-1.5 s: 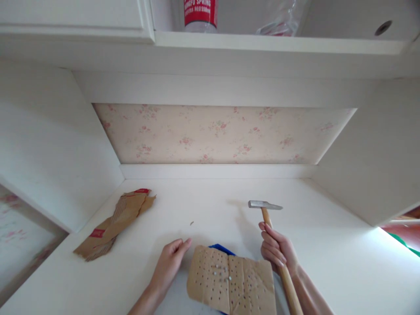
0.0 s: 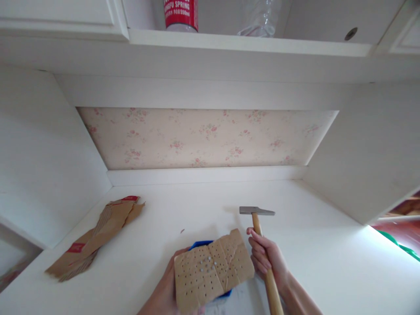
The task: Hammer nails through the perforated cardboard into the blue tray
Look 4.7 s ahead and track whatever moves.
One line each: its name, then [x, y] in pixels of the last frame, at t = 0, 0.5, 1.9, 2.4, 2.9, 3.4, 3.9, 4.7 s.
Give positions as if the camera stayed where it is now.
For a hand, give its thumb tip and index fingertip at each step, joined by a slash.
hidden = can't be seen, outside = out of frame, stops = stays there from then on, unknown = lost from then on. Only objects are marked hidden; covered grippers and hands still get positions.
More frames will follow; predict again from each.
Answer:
wooden-handled hammer: [258, 230] [254, 233] [254, 231] [246, 234] [245, 237] [243, 238] [242, 242] [231, 235]
perforated cardboard piece: [214, 270] [214, 271] hidden [203, 265] [199, 264] [198, 271] [195, 262] [205, 247]
blue plastic tray: [207, 271] [206, 272] hidden [215, 287] [209, 293] [209, 293] [209, 293] [209, 279]
left hand: [203, 312]/[195, 250] outside/[190, 247] unknown
right hand: [251, 231]/[250, 233] [248, 230]/[247, 234] [246, 231]/[246, 234] [244, 239]/[244, 241] [250, 246]/[248, 247] [250, 249]/[247, 251] [249, 249]/[246, 250] [226, 252]/[224, 256]

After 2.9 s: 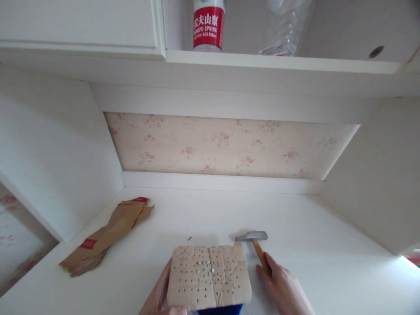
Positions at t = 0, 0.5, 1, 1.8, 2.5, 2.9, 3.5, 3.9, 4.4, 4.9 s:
wooden-handled hammer: [259, 252] [257, 253] [256, 257] [251, 247] stops
perforated cardboard piece: [209, 276] [208, 283] [206, 272] [217, 258] [204, 237] [210, 236] [220, 248] [222, 249] [230, 259] [236, 240]
blue plastic tray: [219, 308] [219, 308] [219, 308] [218, 294] [213, 285] [217, 294] stops
left hand: [179, 304]/[188, 251] [181, 279]/[189, 256] [177, 270]/[185, 248] [188, 259]/[193, 244] [186, 240]/[187, 232] [194, 237]/[194, 231] [201, 243]/[202, 235] [204, 246]/[205, 240] [203, 244]/[205, 243] [199, 240]/[202, 237]
right hand: [262, 263]/[259, 264] [261, 266]/[257, 268] [260, 266]/[256, 267] [237, 266]/[235, 270] [234, 283]/[219, 272] [229, 267]/[220, 270] [227, 267]/[221, 269] [228, 262]/[227, 271] unknown

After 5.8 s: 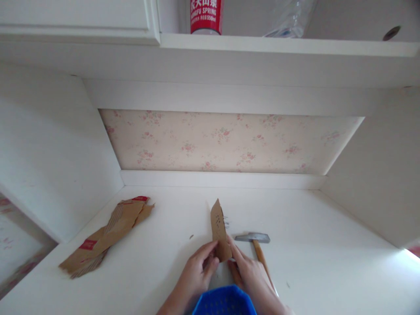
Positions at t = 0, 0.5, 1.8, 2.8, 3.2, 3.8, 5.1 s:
perforated cardboard piece: [220, 231] [213, 226] [215, 246] [216, 247] [213, 251] [213, 250] [216, 246]
left hand: [218, 260]/[221, 243] [205, 242]/[204, 237] [197, 238]/[198, 236] [200, 240]/[201, 236] [210, 253]/[211, 247] [208, 252]/[211, 248] [212, 252]/[216, 244]
right hand: [236, 264]/[224, 233] [226, 270]/[213, 248] [239, 244]/[238, 232] [235, 254]/[229, 251] [235, 253]/[229, 253] [233, 254]/[229, 258] [228, 263]/[222, 259]

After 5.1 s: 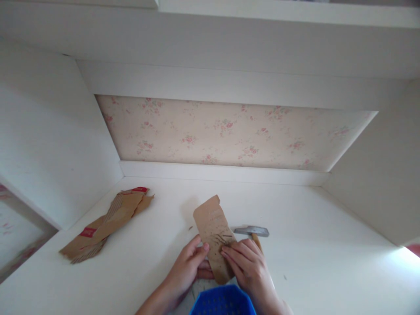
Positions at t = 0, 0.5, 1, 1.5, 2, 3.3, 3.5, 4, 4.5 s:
perforated cardboard piece: [215, 238] [214, 238] [215, 240] [214, 238] [219, 244] [214, 240] [213, 239] [195, 224] [199, 226]
left hand: [211, 244]/[215, 236] [210, 241]/[213, 234] [210, 243]/[215, 237] [207, 238]/[209, 235] [210, 242]/[214, 241] [207, 240]/[208, 235] [205, 239]/[206, 233] [193, 229]/[193, 225] [192, 228]/[193, 227]
right hand: [227, 255]/[220, 251] [230, 250]/[225, 242] [229, 249]/[222, 250] [238, 242]/[232, 230] [223, 262]/[216, 251] [223, 246]/[216, 250] [226, 244]/[216, 249] [232, 236]/[233, 251] [225, 235]/[219, 243]

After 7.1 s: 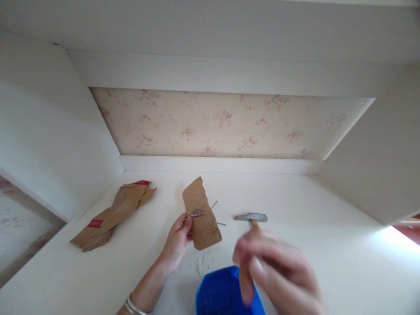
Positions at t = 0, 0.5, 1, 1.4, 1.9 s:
perforated cardboard piece: [201, 214] [208, 221] [213, 225] [213, 230] [212, 231]
left hand: [195, 216]/[198, 214] [201, 218]/[205, 216] [206, 222]/[210, 220] stops

